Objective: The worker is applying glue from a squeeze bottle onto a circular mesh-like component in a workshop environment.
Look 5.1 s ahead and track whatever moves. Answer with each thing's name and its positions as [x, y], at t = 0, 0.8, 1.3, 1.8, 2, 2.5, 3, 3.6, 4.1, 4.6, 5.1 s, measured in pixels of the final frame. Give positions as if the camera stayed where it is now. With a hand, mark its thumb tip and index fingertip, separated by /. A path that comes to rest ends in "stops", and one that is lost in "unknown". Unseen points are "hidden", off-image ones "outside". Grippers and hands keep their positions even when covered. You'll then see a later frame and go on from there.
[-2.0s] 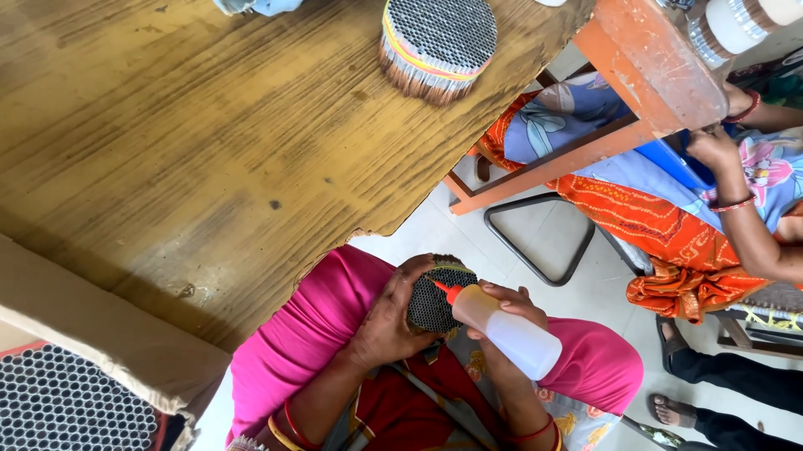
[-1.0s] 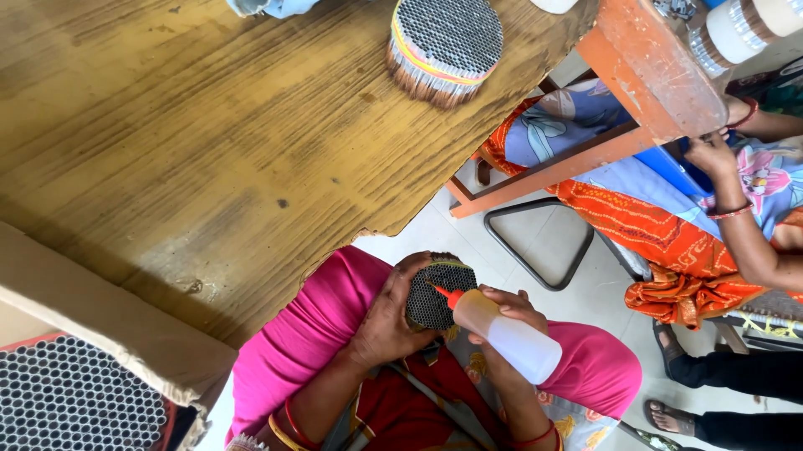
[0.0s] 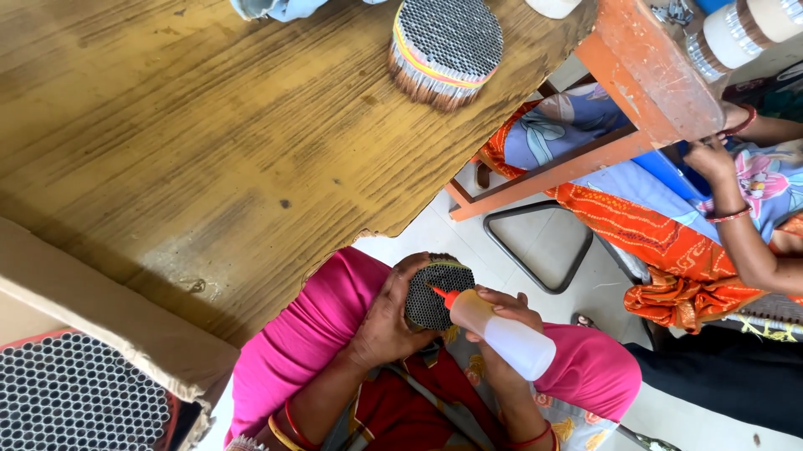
squeeze glue bottle with red nozzle: [501, 332] [502, 336] [503, 338] [504, 340] [502, 339] [502, 342] [502, 343] [502, 345] [503, 346] [502, 341] [509, 356]
right hand: [468, 325]/[501, 311] [466, 332]/[502, 312] [469, 333]/[500, 313] [470, 337]/[505, 317] [470, 333]/[502, 317] [473, 331]/[502, 319] [472, 334]/[501, 320] [469, 337]/[502, 324] [474, 335]/[492, 324] [469, 335]/[501, 317] [475, 351]/[510, 330]

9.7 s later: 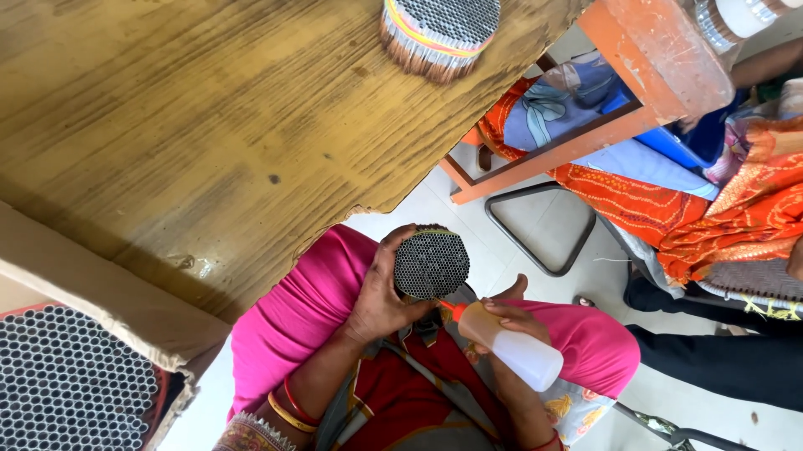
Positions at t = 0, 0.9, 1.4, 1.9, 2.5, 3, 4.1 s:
squeeze glue bottle with red nozzle: [508, 345] [543, 361] [505, 285] [443, 262] [291, 306] [230, 376] [372, 320]
round bundle of brush ferrules with yellow band: [430, 263] [464, 326] [502, 257] [502, 257] [502, 257] hidden [552, 337]
light blue cloth rag: hidden [360, 127] [360, 127] [430, 236] [622, 72] stops
left hand: [435, 302]/[410, 228] [459, 389]/[423, 307] [407, 246]/[345, 204] [401, 239]/[395, 239] [226, 309]/[215, 313] unknown
right hand: [480, 341]/[510, 321] [556, 365]/[538, 346] [517, 280]/[494, 273] [443, 253]/[433, 256] [297, 292]/[280, 309] [236, 385]/[238, 367] [432, 362]/[476, 282]

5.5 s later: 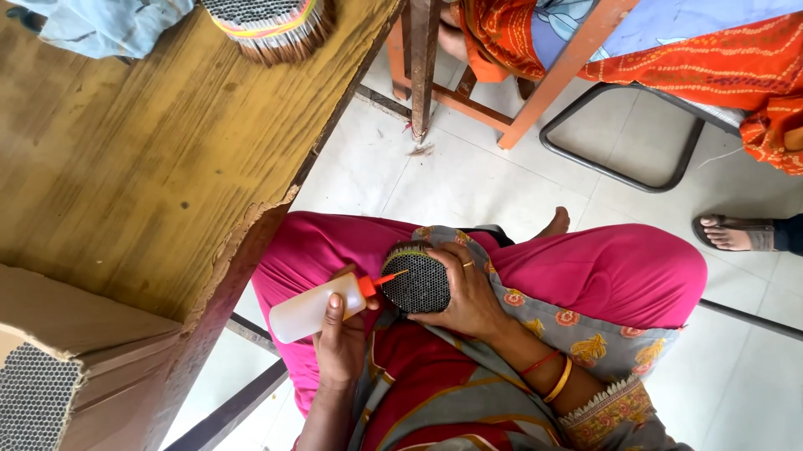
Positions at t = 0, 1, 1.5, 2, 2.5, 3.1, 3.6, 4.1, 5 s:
squeeze glue bottle with red nozzle: [320, 308] [364, 327] [372, 329] [377, 335] [379, 338] [381, 341] [381, 343] stops
left hand: [335, 296]/[347, 272] [396, 300]/[373, 278] [397, 298]/[375, 280] [404, 304]/[380, 284] [405, 307]/[381, 288] [407, 310]/[385, 297] [406, 311]/[384, 294] [408, 313]/[384, 296] [409, 319]/[383, 299]

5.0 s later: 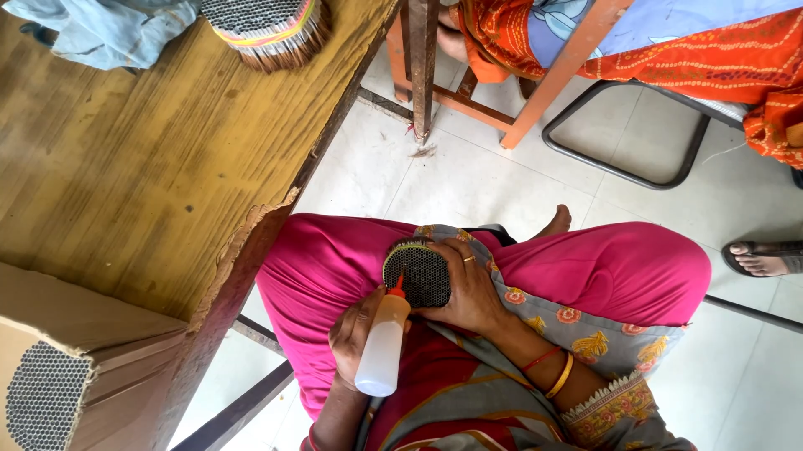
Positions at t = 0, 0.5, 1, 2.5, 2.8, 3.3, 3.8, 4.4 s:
left hand: [411, 314]/[384, 294] [411, 317]/[386, 298] [410, 320]/[382, 299] [413, 326]/[384, 302] [410, 319]/[383, 299] [410, 325]/[384, 305] stops

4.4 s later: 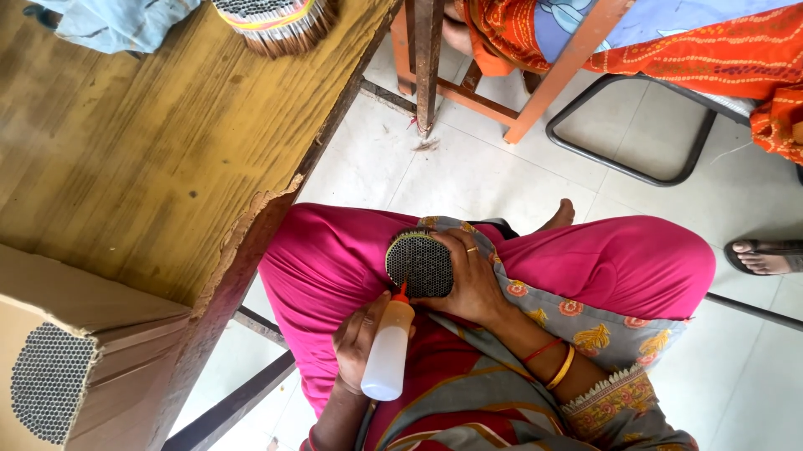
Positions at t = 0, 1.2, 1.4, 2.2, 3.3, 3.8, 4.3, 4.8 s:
squeeze glue bottle with red nozzle: [389, 347] [388, 350] [388, 355] [387, 354] [385, 365] [377, 359] [378, 316] [383, 319]
left hand: [414, 321]/[388, 300] [412, 324]/[386, 305] [412, 327]/[388, 309] [412, 328]/[390, 312] [410, 339]/[382, 312] [408, 331]/[385, 310] [403, 289]/[384, 273] [404, 288]/[388, 276]

